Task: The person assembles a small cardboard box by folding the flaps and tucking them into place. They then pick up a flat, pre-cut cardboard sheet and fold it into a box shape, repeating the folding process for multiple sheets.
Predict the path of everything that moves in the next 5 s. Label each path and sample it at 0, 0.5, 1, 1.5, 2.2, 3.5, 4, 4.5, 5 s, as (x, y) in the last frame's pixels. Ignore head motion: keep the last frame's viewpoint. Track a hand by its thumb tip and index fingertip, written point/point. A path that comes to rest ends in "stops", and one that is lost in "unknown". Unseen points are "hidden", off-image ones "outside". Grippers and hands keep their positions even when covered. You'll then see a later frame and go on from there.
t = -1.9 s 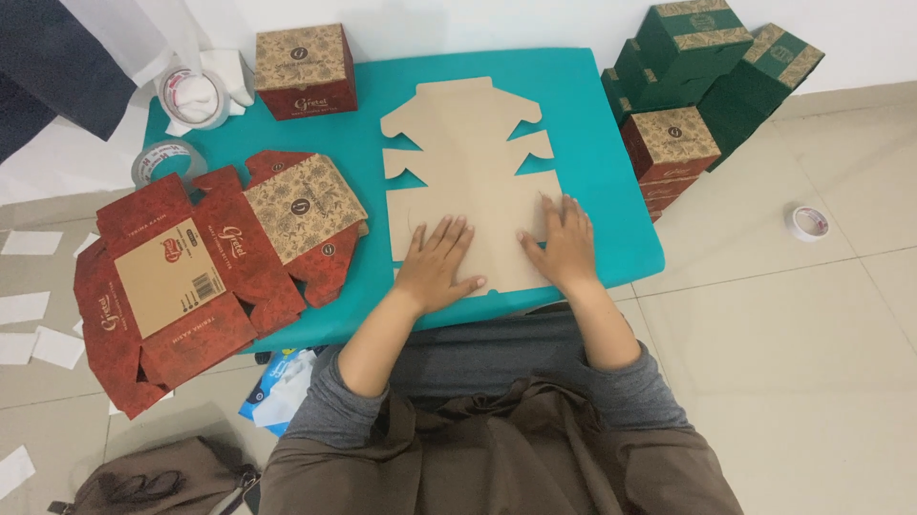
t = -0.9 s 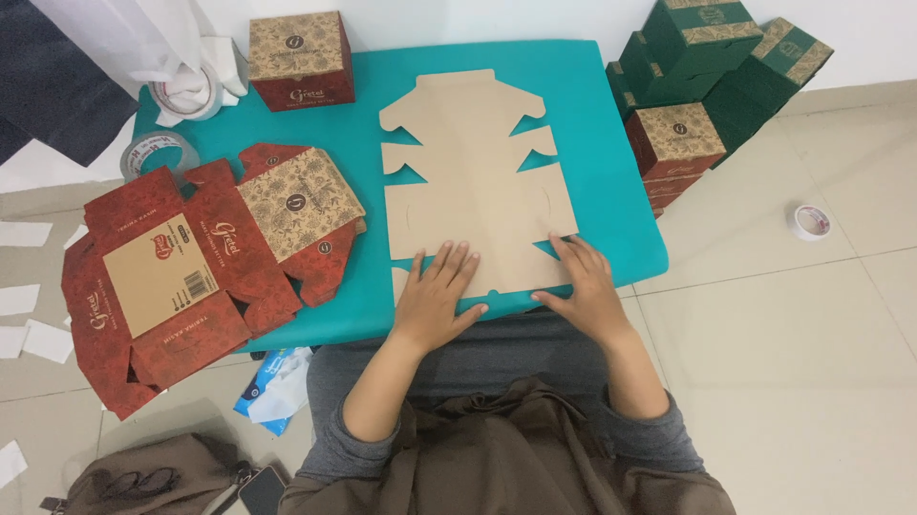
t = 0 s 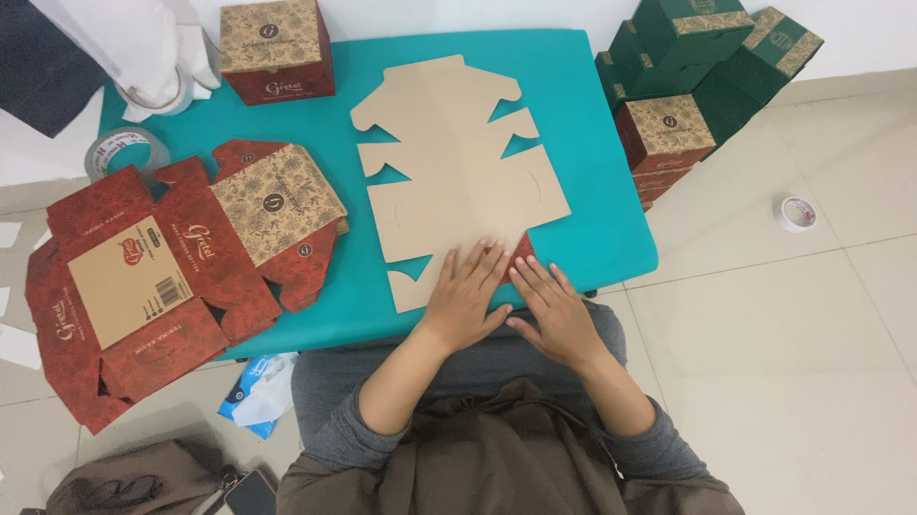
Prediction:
die-cut cardboard box blank, tan inside and red patterned outside: (458, 175) (459, 175) (458, 172) (459, 159) (457, 155) (462, 158) (459, 159) (458, 160) (464, 190)
left hand: (510, 309)/(510, 254) (507, 309)/(506, 259) (494, 301)/(498, 256) (488, 278)/(493, 238) (398, 292)/(372, 262) (469, 303)/(461, 250) (402, 257)/(406, 226) (450, 300)/(436, 252) (441, 324)/(439, 288)
right hand: (505, 321)/(509, 272) (498, 316)/(511, 248) (485, 298)/(501, 250) (485, 266)/(499, 226) (533, 254)/(542, 229) (470, 304)/(473, 254) (504, 271)/(515, 221) (504, 275)/(513, 224) (529, 304)/(520, 264)

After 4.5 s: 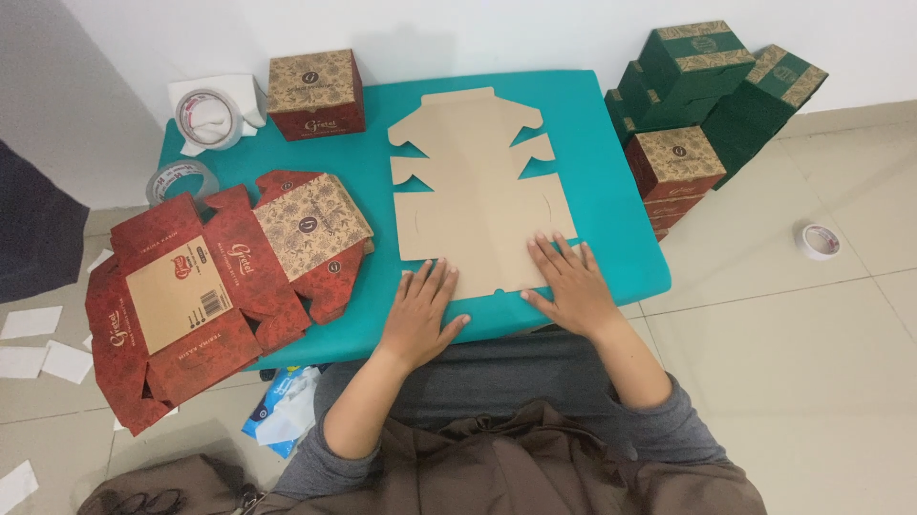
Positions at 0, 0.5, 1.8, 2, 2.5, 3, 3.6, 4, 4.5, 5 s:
die-cut cardboard box blank, tan inside and red patterned outside: (477, 187) (483, 215) (484, 211) (483, 212) (485, 211) (486, 209) (489, 219) (487, 228) stops
left hand: (470, 319)/(456, 273) (460, 342)/(458, 307) (482, 320)/(482, 263) (466, 302)/(453, 256) (488, 292)/(479, 248) (485, 290)/(489, 293) (450, 324)/(470, 314) (490, 344)/(498, 286) (503, 337)/(496, 290) (501, 331)/(485, 274)
right hand: (521, 295)/(529, 247) (546, 324)/(537, 284) (473, 309)/(487, 260) (508, 290)/(528, 248) (502, 280)/(522, 242) (562, 303)/(556, 297) (579, 315)/(567, 271) (513, 358)/(498, 291) (516, 302)/(510, 253) (501, 346)/(493, 288)

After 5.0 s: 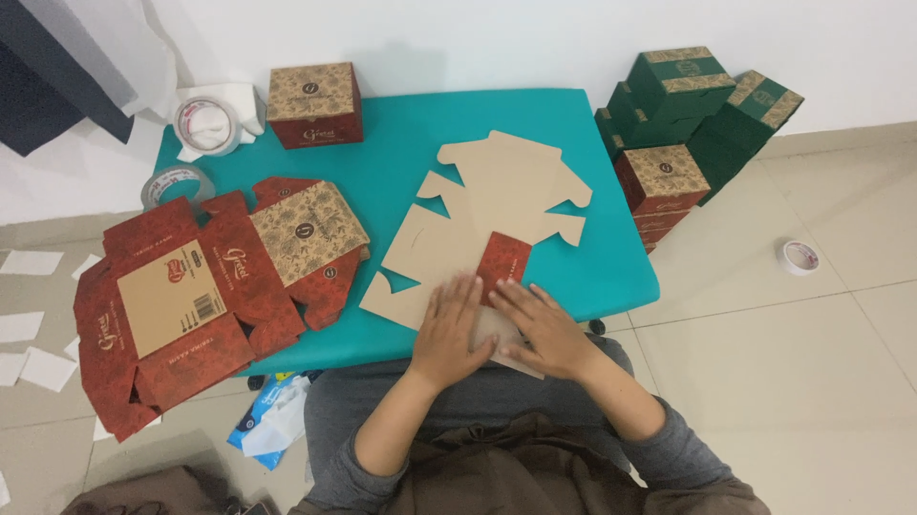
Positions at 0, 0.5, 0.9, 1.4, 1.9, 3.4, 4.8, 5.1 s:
die-cut cardboard box blank, tan inside and red patterned outside: (484, 239) (496, 229) (477, 225) (475, 218) (472, 220) (470, 234) (476, 232) (478, 230)
left hand: (496, 338)/(481, 282) (423, 287)/(388, 246) (442, 300)/(413, 247) (479, 329)/(470, 277) (467, 259)/(448, 219) (454, 286)/(451, 257) (439, 314)/(432, 317) (405, 212)/(384, 192)
right hand: (496, 352)/(488, 296) (546, 299)/(562, 252) (545, 263)/(555, 219) (485, 329)/(479, 287) (484, 331)/(477, 288) (501, 283)/(498, 245) (548, 318)/(545, 304) (549, 196)/(558, 176)

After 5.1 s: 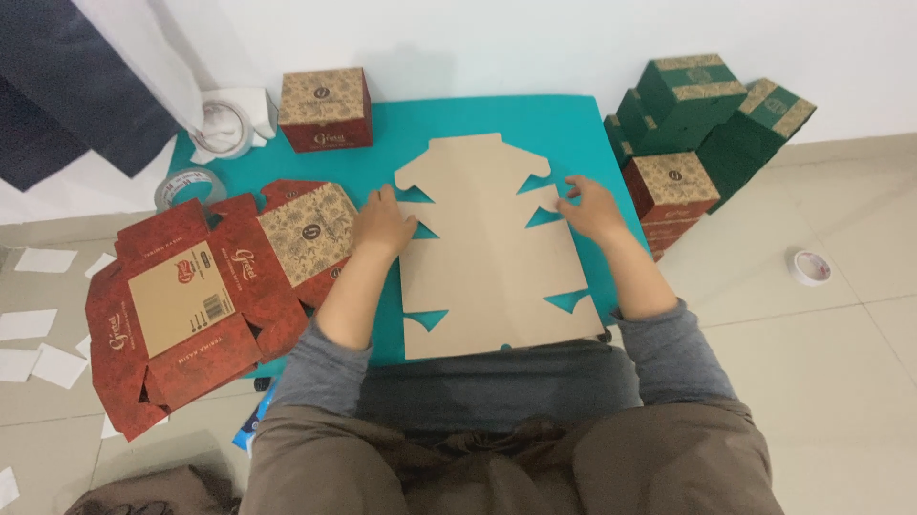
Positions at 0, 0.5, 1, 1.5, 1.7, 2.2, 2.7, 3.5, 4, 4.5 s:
die-cut cardboard box blank, tan inside and red patterned outside: (484, 236) (480, 220) (492, 240) (495, 241) (500, 250) (501, 264) (490, 273) stops
left hand: (412, 218)/(392, 197) (406, 199)/(390, 180) (403, 243)/(410, 214) (414, 251)/(437, 231) (402, 272)/(436, 255) (416, 270)/(444, 259) (467, 267)/(465, 237) (472, 271)/(467, 238) (476, 291)/(469, 256) (485, 355)/(484, 306)
right hand: (556, 204)/(565, 184) (555, 186)/(557, 176) (577, 227)/(549, 223) (579, 235)/(548, 237) (585, 243)/(558, 249) (609, 201)/(589, 182) (497, 277)/(500, 263) (478, 277)/(472, 240) (475, 323)/(478, 278) (537, 344)/(538, 266)

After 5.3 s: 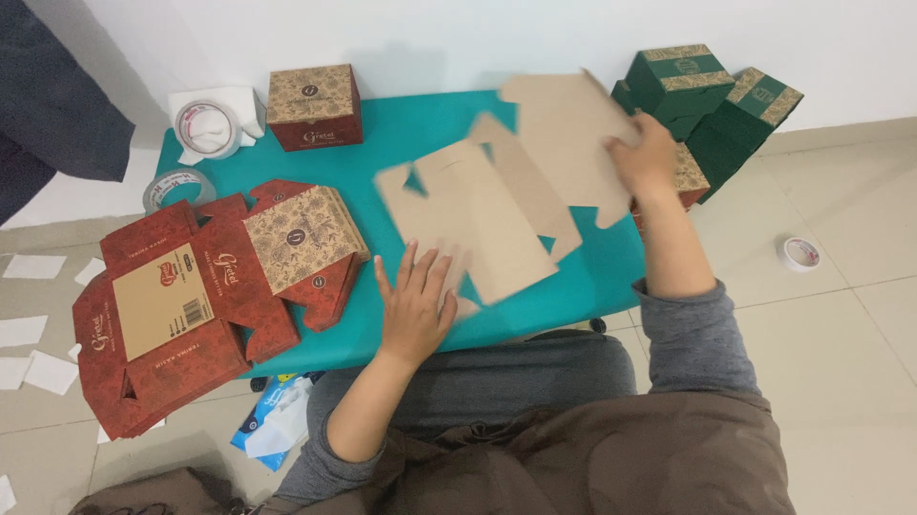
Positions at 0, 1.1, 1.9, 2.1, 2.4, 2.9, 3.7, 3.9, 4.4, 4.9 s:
die-cut cardboard box blank, tan inside and red patterned outside: (509, 193) (496, 207) (470, 197) (471, 194) (468, 202) stops
left hand: (449, 291)/(450, 259) (432, 250)/(445, 232) (503, 261)/(503, 229) (506, 270)/(505, 236) (497, 277)/(491, 222) (497, 283)/(488, 226) (419, 213)/(393, 173) (448, 227)/(428, 181) (480, 265)/(466, 222) (451, 237)/(436, 209)
right hand: (616, 136)/(627, 121) (546, 311)/(543, 297) (548, 222)/(556, 203) (560, 216)/(566, 189) (524, 231)/(525, 187) (492, 242)/(497, 202) (518, 240)/(529, 194) (519, 237)/(521, 193) (498, 252)/(505, 217) (473, 273)/(470, 230)

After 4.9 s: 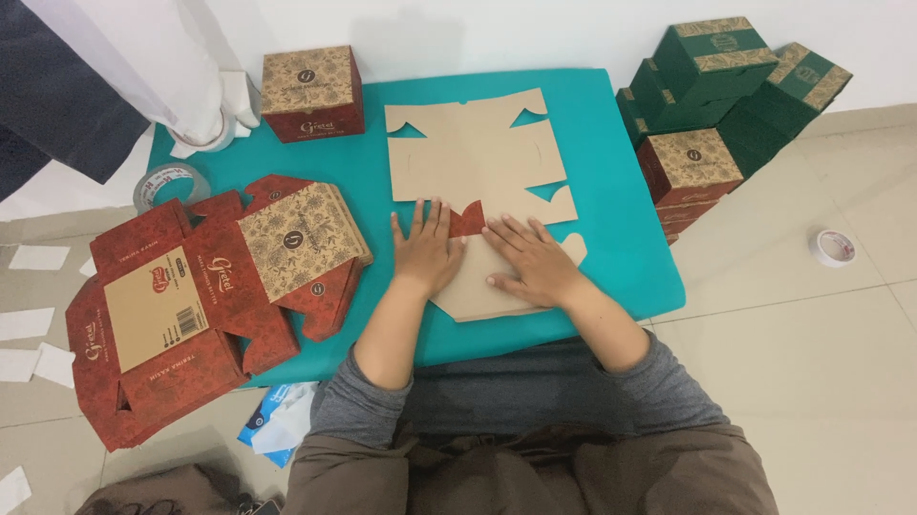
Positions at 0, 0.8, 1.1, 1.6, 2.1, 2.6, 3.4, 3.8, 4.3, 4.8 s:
die-cut cardboard box blank, tan inside and red patterned outside: (479, 202) (481, 199) (483, 198) (481, 199) (481, 200) (480, 197) (480, 199) (482, 197) (491, 224) (491, 218)
left hand: (462, 240)/(445, 208) (489, 306)/(492, 288) (482, 321)/(498, 299) (472, 334)/(465, 292) (481, 321)/(454, 265) (484, 292)/(470, 250) (422, 294)/(442, 283) (436, 289)/(455, 261) (450, 287)/(457, 282) (440, 247)/(422, 236)
right hand: (485, 280)/(482, 232) (524, 297)/(523, 294) (517, 310)/(505, 297) (522, 330)/(538, 281) (531, 312)/(544, 260) (515, 291)/(518, 251) (566, 291)/(541, 275) (536, 334)/(526, 264) (569, 290)/(553, 278) (542, 238)/(545, 210)

